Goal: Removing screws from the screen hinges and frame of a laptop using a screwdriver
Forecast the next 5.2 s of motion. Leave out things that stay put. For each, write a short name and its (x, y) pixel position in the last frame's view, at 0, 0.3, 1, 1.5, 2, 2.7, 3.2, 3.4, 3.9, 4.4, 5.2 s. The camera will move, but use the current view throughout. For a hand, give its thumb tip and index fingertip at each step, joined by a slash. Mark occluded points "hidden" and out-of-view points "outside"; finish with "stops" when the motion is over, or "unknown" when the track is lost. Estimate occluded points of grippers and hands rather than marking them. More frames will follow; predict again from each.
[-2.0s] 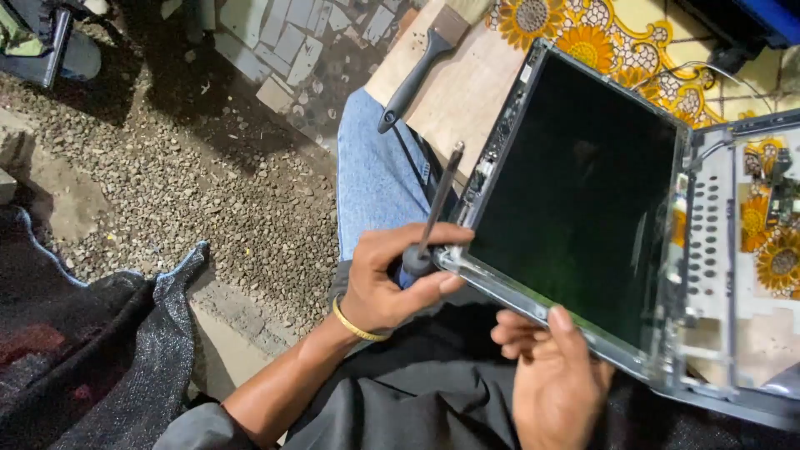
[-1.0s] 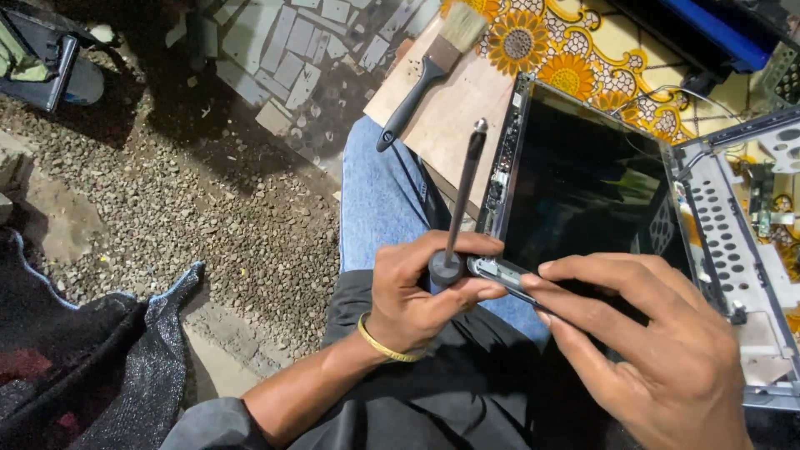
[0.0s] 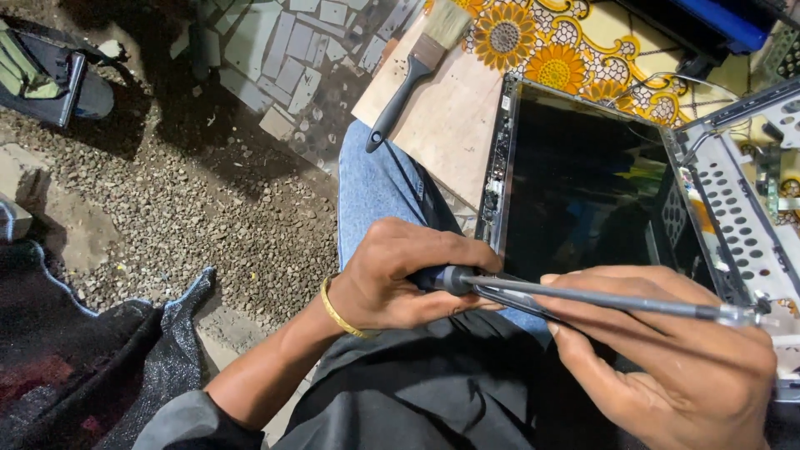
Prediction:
blue-handled screwdriver: (538, 290) (548, 277) (575, 315) (568, 323) (562, 307) (569, 328) (540, 317) (529, 312) (534, 318) (537, 335) (528, 331)
partly disassembled laptop: (644, 219) (654, 218) (669, 218) (681, 221) (678, 221) (681, 222) (680, 222) (675, 220) (673, 216) (677, 216) (678, 221)
left hand: (475, 302)/(498, 266) (483, 307)/(506, 272) (505, 310)/(517, 282) (501, 308)/(534, 275) (520, 312)/(528, 259) (517, 313)/(534, 300) (506, 308)/(517, 296) (503, 306)/(513, 293) (506, 307)/(520, 291) (500, 309)/(516, 293) (507, 319)/(527, 289)
right hand: (554, 311)/(547, 297) (565, 310)/(547, 303) (571, 313)/(563, 295) (586, 316)/(564, 292) (588, 320)/(583, 303) (590, 323)/(565, 293) (588, 324)/(560, 286) (584, 316)/(555, 285) (577, 329)/(556, 290) (588, 308)/(561, 287) (576, 322)/(553, 291)

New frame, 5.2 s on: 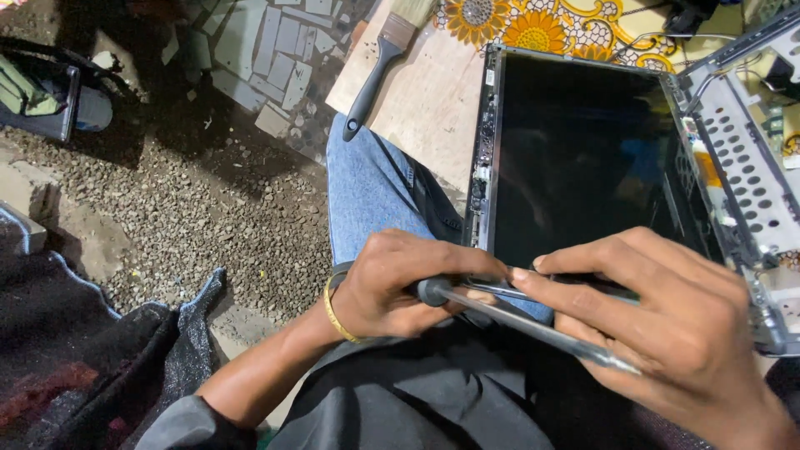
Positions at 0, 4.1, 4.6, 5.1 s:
blue-handled screwdriver: (494, 312) hidden (306, 275) (308, 263)
partly disassembled laptop: (644, 188) (603, 149) stops
right hand: (549, 300)/(522, 270) (510, 230)/(482, 217) (515, 230)/(488, 218) (515, 231)/(490, 216)

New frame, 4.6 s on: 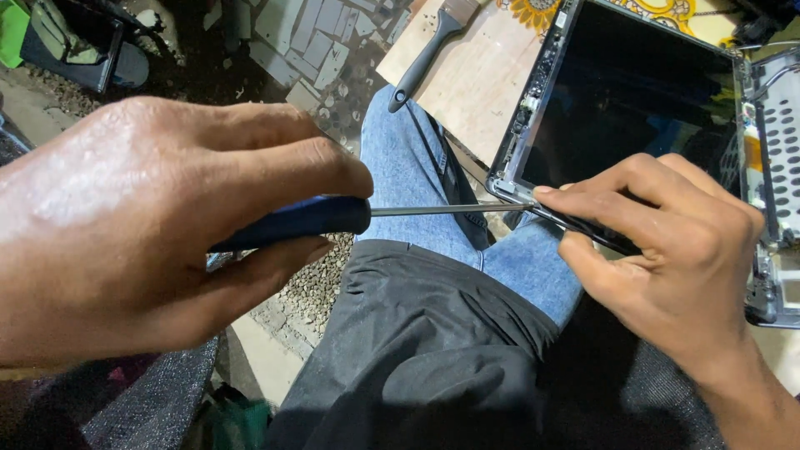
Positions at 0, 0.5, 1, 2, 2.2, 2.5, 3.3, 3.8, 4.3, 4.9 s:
blue-handled screwdriver: (372, 212) (371, 205) (374, 187) (368, 198) (384, 205) (386, 206) (401, 207) (419, 215) (425, 221) (414, 188)
partly disassembled laptop: (675, 138) (678, 135) (682, 137) (659, 155) (658, 159) (658, 159) (658, 159) (658, 159) (658, 159) (645, 166)
left hand: (311, 263)/(372, 197) (296, 249)/(359, 187) (309, 221)/(365, 169) (344, 228)/(348, 194) (358, 233)/(363, 203) (357, 230)/(363, 203) (372, 234)/(380, 205) (393, 243)/(400, 215) (402, 250)/(406, 220) (416, 219)/(409, 204)
right hand: (574, 209)/(548, 192) (572, 210)/(549, 191) (572, 210)/(548, 192) (475, 193)/(473, 175) (539, 144)/(490, 159) (520, 159)/(495, 166) (538, 154)/(519, 153) (551, 154)/(533, 151) (551, 147)/(528, 145) (459, 208)/(459, 159)

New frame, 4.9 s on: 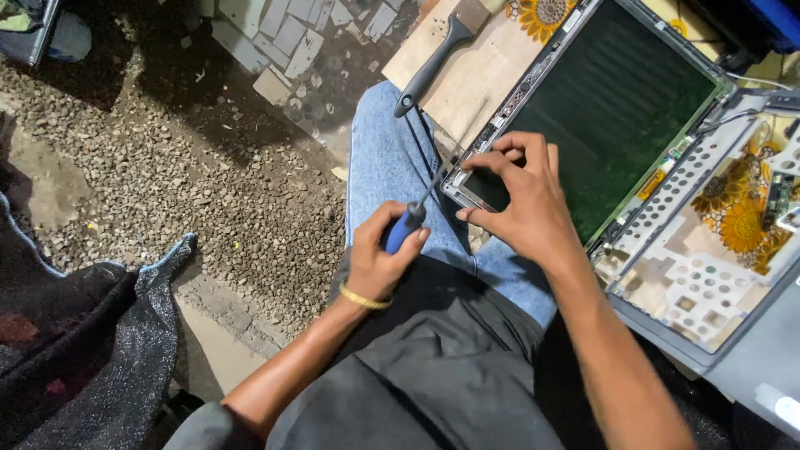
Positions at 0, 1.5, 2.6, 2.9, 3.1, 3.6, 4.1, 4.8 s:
blue-handled screwdriver: (425, 198) (449, 135) (493, 85) (542, 117) (571, 150) (570, 107) (556, 103) (537, 107)
partly disassembled laptop: (650, 185) (684, 202) (698, 162) (692, 166) (690, 159) (693, 170) (698, 169) (692, 157)
left hand: (427, 229)/(419, 214) (489, 198)/(467, 162) (509, 163)/(479, 129) (486, 171)/(492, 139) (481, 175)/(507, 145) (511, 180)/(520, 129) (504, 181)/(506, 136) (512, 186)/(497, 148)
right hand: (467, 218)/(470, 169) (528, 252)/(512, 172) (537, 218)/(516, 141) (544, 221)/(513, 149) (547, 223)/(521, 149) (549, 224)/(517, 139) (572, 227)/(571, 173) (545, 216)/(525, 169)

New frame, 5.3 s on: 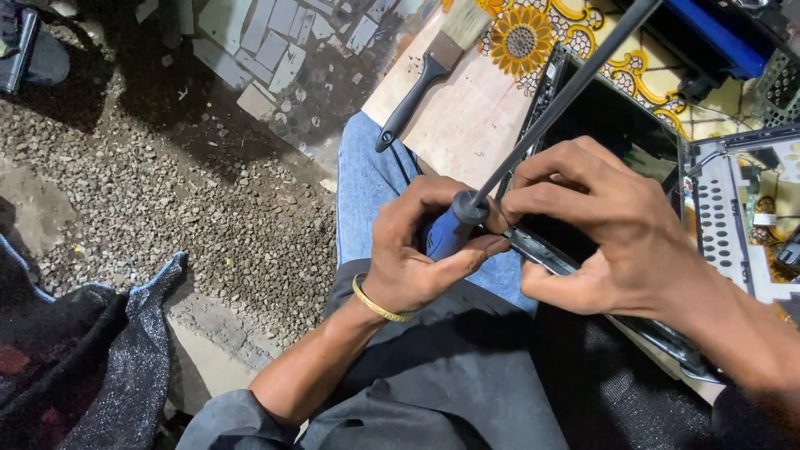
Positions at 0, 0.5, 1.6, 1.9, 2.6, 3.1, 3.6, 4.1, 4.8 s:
blue-handled screwdriver: (506, 169) (537, 182) (563, 180) (569, 204) (576, 199) (588, 227) (574, 182) (533, 186) (365, 321)
partly disassembled laptop: (656, 206) (658, 205) (680, 205) (680, 207) (684, 196) (696, 197) (688, 195) (672, 201) (642, 214)
left hand: (502, 243)/(480, 211) (499, 242)/(497, 200) (514, 243)/(512, 198) (503, 250)/(520, 208) (522, 244)/(524, 210) (521, 249)/(528, 216) (514, 233)/(512, 198) (465, 253)/(464, 207) (318, 376)/(338, 317)
right hand: (529, 254)/(506, 213) (544, 244)/(521, 206) (553, 245)/(530, 205) (547, 241)/(523, 207) (545, 248)/(554, 235) (552, 255)/(560, 230) (588, 268)/(575, 252) (584, 269)/(572, 256) (528, 274)/(507, 263)

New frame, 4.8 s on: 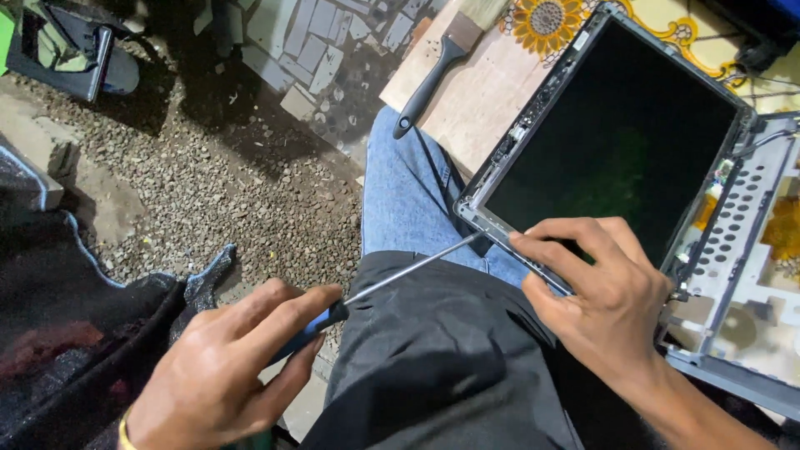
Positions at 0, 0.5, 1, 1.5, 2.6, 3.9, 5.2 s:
blue-handled screwdriver: (362, 295) (366, 290) (365, 289) (367, 286) (394, 292) (399, 282) (387, 274)
partly disassembled laptop: (669, 188) (661, 188) (658, 188) (655, 188) (654, 190) (654, 195) (659, 189)
left hand: (314, 345)/(334, 288) (333, 331)/(348, 282) (329, 331)/(346, 277) (327, 335)/(346, 274) (356, 370)/(382, 293) (351, 357)/(392, 279) (351, 315)/(378, 275)
right hand: (541, 256)/(517, 244) (532, 253)/(506, 241) (531, 253)/(503, 241) (532, 256)/(504, 241) (533, 256)/(492, 227) (539, 261)/(488, 233) (491, 220)/(481, 216)

